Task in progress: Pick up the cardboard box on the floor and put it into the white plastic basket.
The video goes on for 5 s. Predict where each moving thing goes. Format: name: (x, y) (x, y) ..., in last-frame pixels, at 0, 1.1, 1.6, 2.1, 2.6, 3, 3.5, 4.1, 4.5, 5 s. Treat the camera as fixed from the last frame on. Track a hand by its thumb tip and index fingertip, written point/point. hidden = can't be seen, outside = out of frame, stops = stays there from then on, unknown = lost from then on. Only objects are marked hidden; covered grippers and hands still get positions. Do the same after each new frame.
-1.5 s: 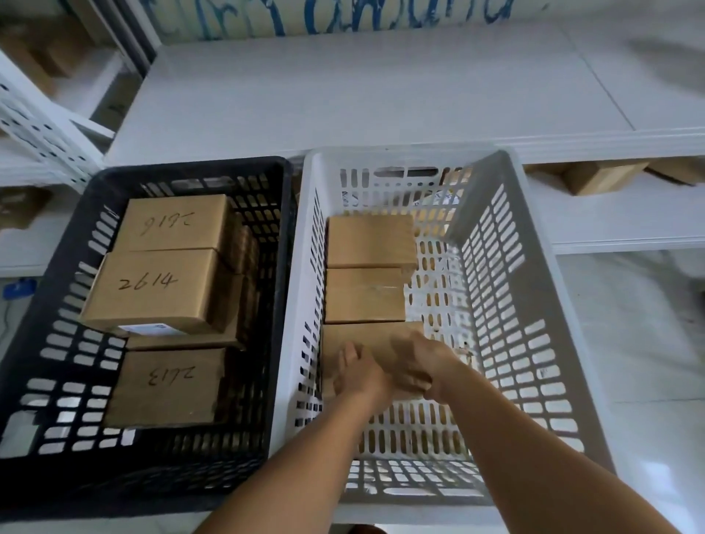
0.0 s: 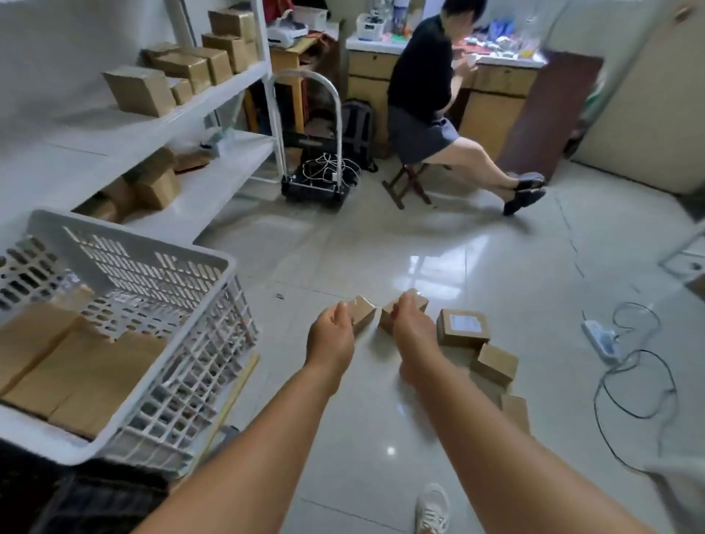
small cardboard box with white label: hidden (448, 387) (448, 387) (443, 390) (461, 373) (478, 333) (451, 281) (313, 238) (116, 251) (16, 278)
left hand: (340, 302)/(354, 312) (463, 343)/(466, 350) (431, 367)/(433, 373) (425, 378)/(426, 390) (435, 361)/(441, 368) (443, 323)/(445, 336) (417, 273)/(424, 274) (261, 243)/(265, 226) (45, 271)/(19, 256) outside
right hand: (407, 294)/(386, 310) (530, 344)/(515, 351) (477, 365)/(470, 369) (454, 373)/(460, 375) (486, 361)/(479, 374) (507, 311)/(497, 329) (480, 286)/(462, 270) (356, 249)/(336, 218) (181, 231)/(167, 213) (82, 247)/(73, 245)

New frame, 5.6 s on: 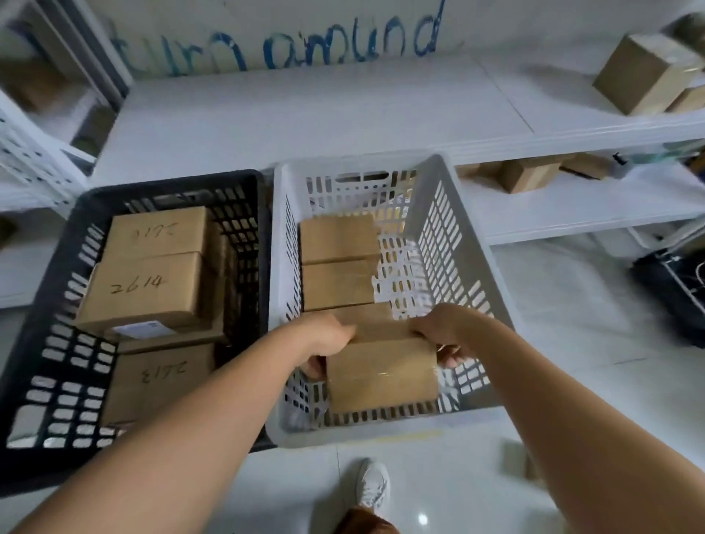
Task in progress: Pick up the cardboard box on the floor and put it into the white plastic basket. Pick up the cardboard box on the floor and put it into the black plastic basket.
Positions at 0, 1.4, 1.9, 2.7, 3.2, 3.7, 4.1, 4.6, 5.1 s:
small cardboard box with white label: (381, 368) (364, 391) (359, 396) hidden hidden hidden hidden hidden hidden
left hand: (354, 323)/(332, 334) (353, 374)/(341, 355) (339, 379)/(333, 361) (373, 374)/(375, 377) outside outside outside outside outside
right hand: (414, 324)/(426, 348) (392, 372)/(403, 368) (382, 384)/(386, 379) (420, 364)/(400, 378) outside outside unknown

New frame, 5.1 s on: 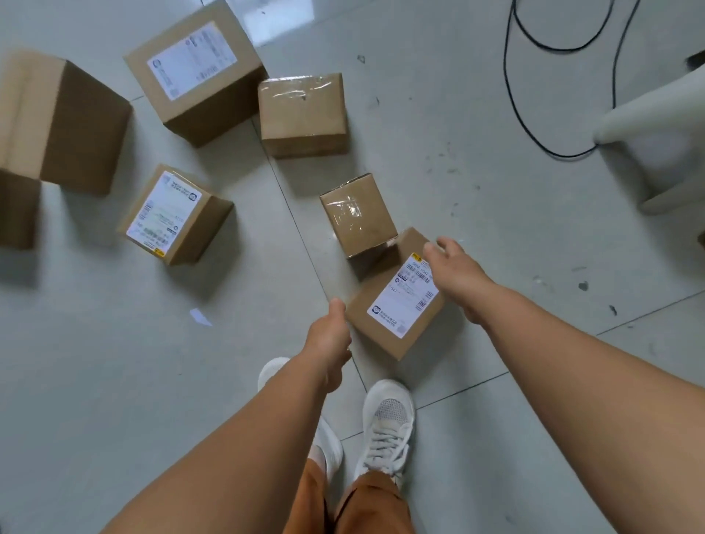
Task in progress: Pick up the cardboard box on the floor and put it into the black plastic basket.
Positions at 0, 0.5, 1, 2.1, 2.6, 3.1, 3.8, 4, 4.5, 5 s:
cardboard box marked 2612: (399, 295) (409, 301) (423, 280) hidden hidden hidden hidden hidden outside outside
left hand: (336, 301)/(348, 325) (335, 297)/(351, 313) (251, 293)/(339, 315) unknown
right hand: (430, 241)/(437, 235) (436, 236)/(445, 234) (680, 153)/(580, 230) unknown

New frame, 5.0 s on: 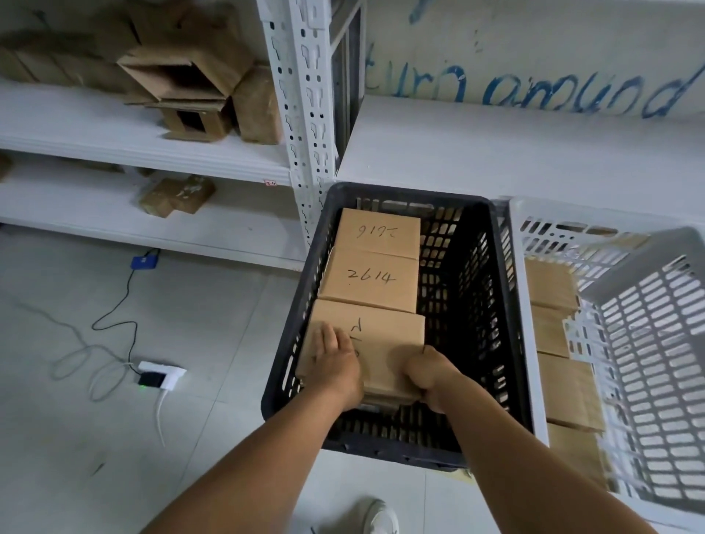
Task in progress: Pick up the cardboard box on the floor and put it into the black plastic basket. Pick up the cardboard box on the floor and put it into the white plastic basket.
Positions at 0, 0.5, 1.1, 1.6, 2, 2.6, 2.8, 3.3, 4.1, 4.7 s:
left hand: (347, 378)/(336, 321) (385, 356)/(360, 317) outside/(544, 487) outside outside outside outside outside outside outside
right hand: (402, 359)/(409, 355) (425, 347)/(443, 350) outside outside unknown

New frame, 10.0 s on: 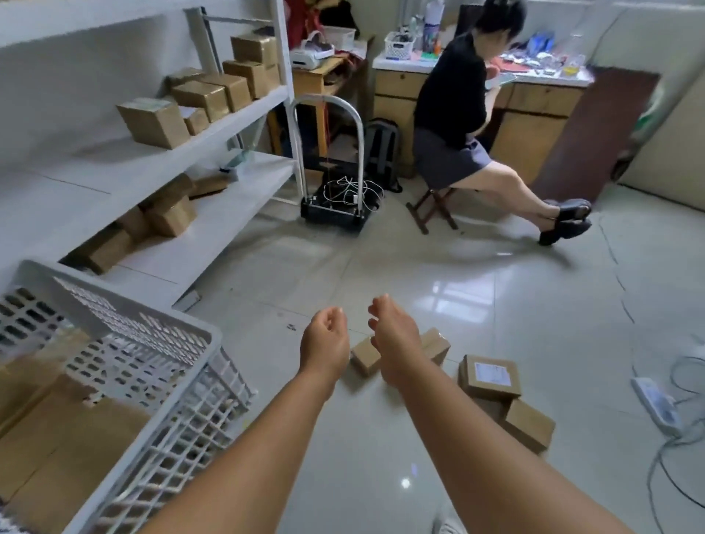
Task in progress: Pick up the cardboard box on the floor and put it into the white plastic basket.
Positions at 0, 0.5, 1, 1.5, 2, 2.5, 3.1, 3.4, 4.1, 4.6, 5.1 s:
oblong cardboard box with center seam: (433, 347) (433, 347) (433, 347) (433, 347) (433, 347) (426, 346) (427, 325) (427, 286) (439, 250) (407, 241) (265, 253)
left hand: (337, 307)/(346, 314) (455, 299)/(467, 312) (442, 288)/(447, 293) (414, 279)/(418, 286) (403, 317)/(406, 325) (401, 344)/(400, 358) (401, 326)/(407, 327) (396, 285)/(403, 290) (384, 239)/(404, 251) (342, 246)/(364, 255) (149, 275)/(183, 272)
right hand: (382, 301)/(367, 318) (514, 295)/(497, 299) (505, 280)/(493, 295) (472, 270)/(462, 278) (448, 302)/(444, 312) (435, 325)/(441, 329) (446, 307)/(444, 318) (455, 277)/(451, 286) (474, 224)/(462, 246) (433, 213)/(422, 228) (316, 206)/(300, 230)

